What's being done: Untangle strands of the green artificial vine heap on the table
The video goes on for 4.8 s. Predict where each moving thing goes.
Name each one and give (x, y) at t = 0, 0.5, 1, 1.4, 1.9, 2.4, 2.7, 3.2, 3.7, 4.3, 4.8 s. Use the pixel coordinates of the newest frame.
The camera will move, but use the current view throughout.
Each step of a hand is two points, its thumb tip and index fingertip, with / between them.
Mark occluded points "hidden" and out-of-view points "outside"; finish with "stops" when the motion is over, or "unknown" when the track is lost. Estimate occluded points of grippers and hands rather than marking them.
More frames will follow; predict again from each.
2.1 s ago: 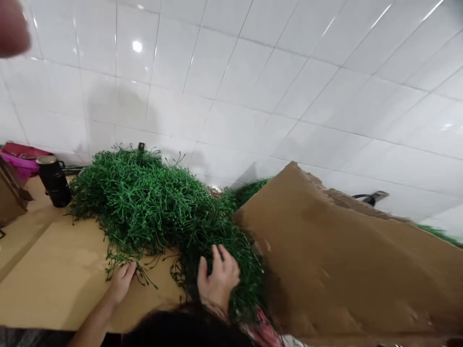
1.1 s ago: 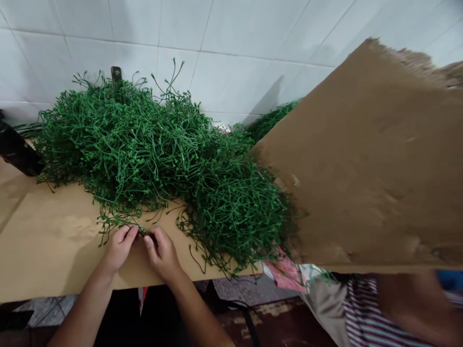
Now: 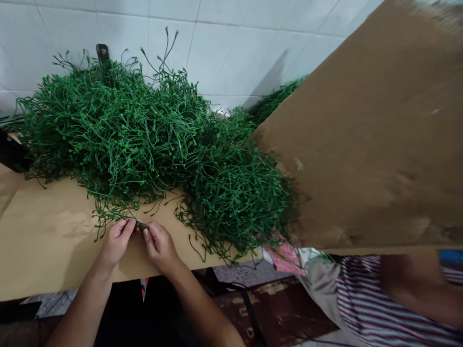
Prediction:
green artificial vine sprig: (140, 226) (139, 226) (139, 226) (137, 220) (140, 218) (139, 222) (135, 224) (119, 219) (143, 221) (141, 222) (140, 213)
left hand: (137, 221)/(138, 228) (138, 221)/(138, 227) (138, 219)/(137, 228) (133, 209)/(131, 218) (138, 214)/(140, 219) (137, 214)/(138, 220) (134, 215)/(135, 219) (124, 202)/(123, 212) (139, 212)/(145, 217) (140, 214)/(146, 221) (138, 217)/(129, 206)
right hand: (145, 231)/(142, 238) (146, 230)/(146, 241) (142, 233)/(146, 243) (157, 249)/(153, 260) (156, 223)/(154, 211) (141, 227)/(139, 230) (140, 234)/(135, 239) (111, 321)/(105, 338) unknown

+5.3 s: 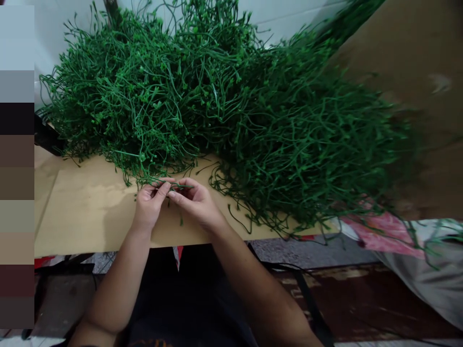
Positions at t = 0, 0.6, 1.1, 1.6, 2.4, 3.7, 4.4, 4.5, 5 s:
green artificial vine sprig: (172, 187) (167, 191) (176, 190) (172, 192) (171, 197) (174, 189) hidden hidden hidden
left hand: (170, 183)/(173, 181) (164, 175)/(164, 180) (179, 178)/(178, 185) (174, 174)/(171, 184) (164, 179)/(170, 182) (173, 179)/(180, 184) (181, 180)/(183, 193) (187, 186)/(190, 198) (188, 206)/(187, 216)
right hand: (168, 194)/(173, 186) (168, 191)/(174, 201) (177, 197)/(183, 205) (180, 202)/(182, 209) (247, 166)/(238, 174) (170, 191)/(169, 199) (264, 125)/(289, 97) (258, 131)/(311, 84) (179, 175)/(181, 181)

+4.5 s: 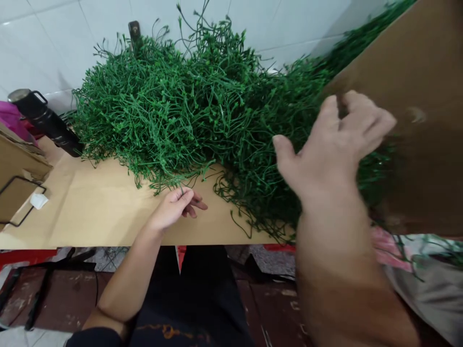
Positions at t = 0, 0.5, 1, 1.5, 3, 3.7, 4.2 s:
green artificial vine sprig: hidden (194, 190) (191, 194) (195, 202) (193, 195) (197, 180) (190, 197)
left hand: (196, 190)/(198, 200) (196, 207)/(195, 217) (191, 180)/(199, 185) (196, 178)/(197, 190) (200, 200)/(195, 208) (202, 179)/(191, 196) (195, 199)/(193, 212)
right hand: (262, 145)/(309, 109) (191, 179)/(191, 184) (191, 194)/(195, 202) (198, 214)/(199, 224) (201, 190)/(207, 202) (196, 162)/(207, 175) (330, 71)/(333, 80)

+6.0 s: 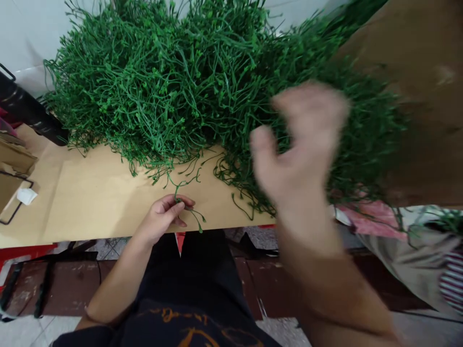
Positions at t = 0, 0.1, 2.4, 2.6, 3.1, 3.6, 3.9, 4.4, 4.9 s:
green artificial vine sprig: (179, 198) (181, 197) (176, 197) (175, 197) (177, 199) (187, 197) (186, 190) (189, 189) (165, 188)
left hand: (189, 204)/(191, 204) (193, 206)/(194, 207) (178, 208)/(178, 215) (179, 208)/(179, 215) (186, 211)/(187, 218) (186, 209)/(187, 202) (193, 195)/(197, 194) (191, 185)/(199, 188) (172, 176)/(172, 182)

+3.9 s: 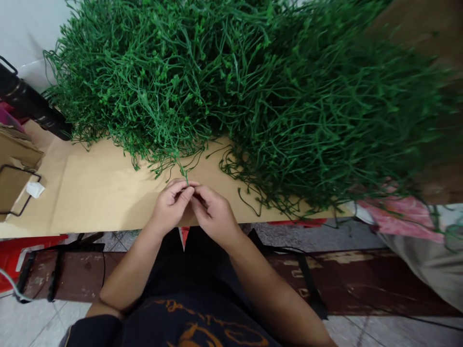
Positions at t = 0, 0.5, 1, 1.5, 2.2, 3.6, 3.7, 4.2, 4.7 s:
green artificial vine sprig: (188, 184) (191, 184) (166, 183) (193, 186) (203, 198) hidden hidden hidden hidden
left hand: (194, 189)/(199, 189) (193, 179)/(201, 182) (174, 170)/(173, 175) (195, 175)/(196, 181) (182, 172)/(180, 182) (170, 182)/(171, 174) (175, 182)/(174, 174) (172, 186)/(167, 170) (167, 188)/(169, 178)
right hand: (189, 198)/(185, 198) (191, 190)/(184, 192) (162, 241)/(179, 251) (189, 192)/(192, 184) (198, 206)/(208, 216) (188, 191)/(180, 192) (184, 202)/(175, 201) (223, 198)/(212, 194) (175, 201)/(173, 193)

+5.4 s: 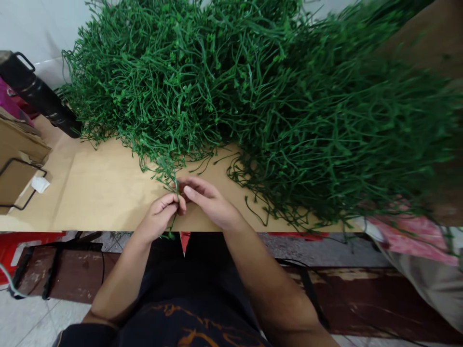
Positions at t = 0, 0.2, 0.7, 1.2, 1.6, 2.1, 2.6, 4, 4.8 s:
left hand: (179, 204)/(182, 210) (175, 208)/(178, 215) (164, 206)/(164, 207) (181, 195)/(176, 195) (175, 184)/(174, 196) (175, 180)/(172, 187) (172, 179)/(177, 185) (182, 173)/(181, 186) (172, 171)/(172, 182)
right hand: (182, 189)/(179, 190) (179, 194)/(181, 201) (188, 198)/(183, 199) (179, 203)/(183, 208) (184, 199)/(183, 197) (182, 199)/(183, 196) (183, 211)/(176, 200) unknown

